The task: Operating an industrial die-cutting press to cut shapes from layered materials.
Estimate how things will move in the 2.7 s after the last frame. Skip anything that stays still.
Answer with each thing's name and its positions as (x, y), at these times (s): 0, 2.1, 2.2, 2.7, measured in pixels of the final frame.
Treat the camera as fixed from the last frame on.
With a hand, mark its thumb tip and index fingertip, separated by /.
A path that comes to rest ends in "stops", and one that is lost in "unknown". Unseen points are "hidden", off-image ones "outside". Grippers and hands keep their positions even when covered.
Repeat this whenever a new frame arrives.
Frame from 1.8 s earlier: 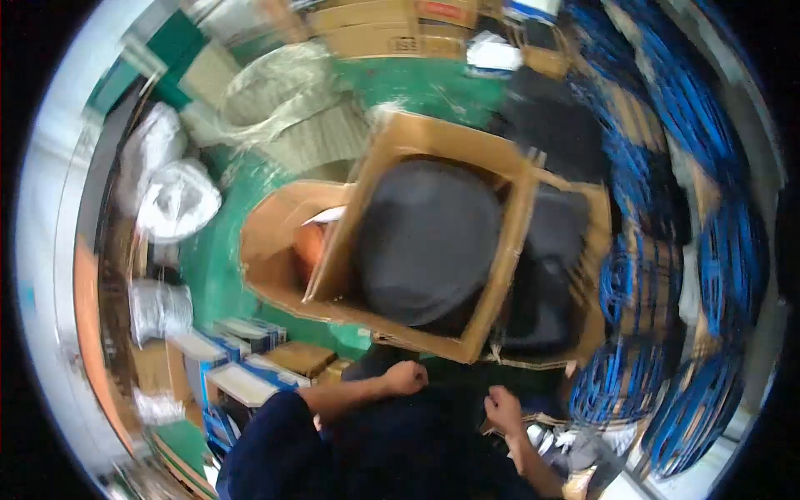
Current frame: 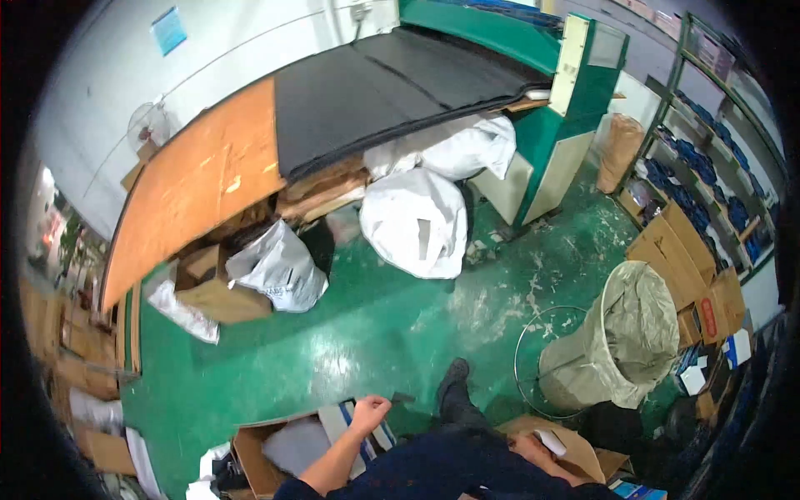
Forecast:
left hand: (390, 403)/(387, 405) (635, 117)/(634, 117) (631, 110)/(629, 109) (603, 91)/(600, 90)
right hand: (517, 454)/(518, 447) (635, 182)/(631, 183) (630, 174)/(627, 176) (607, 153)/(602, 154)

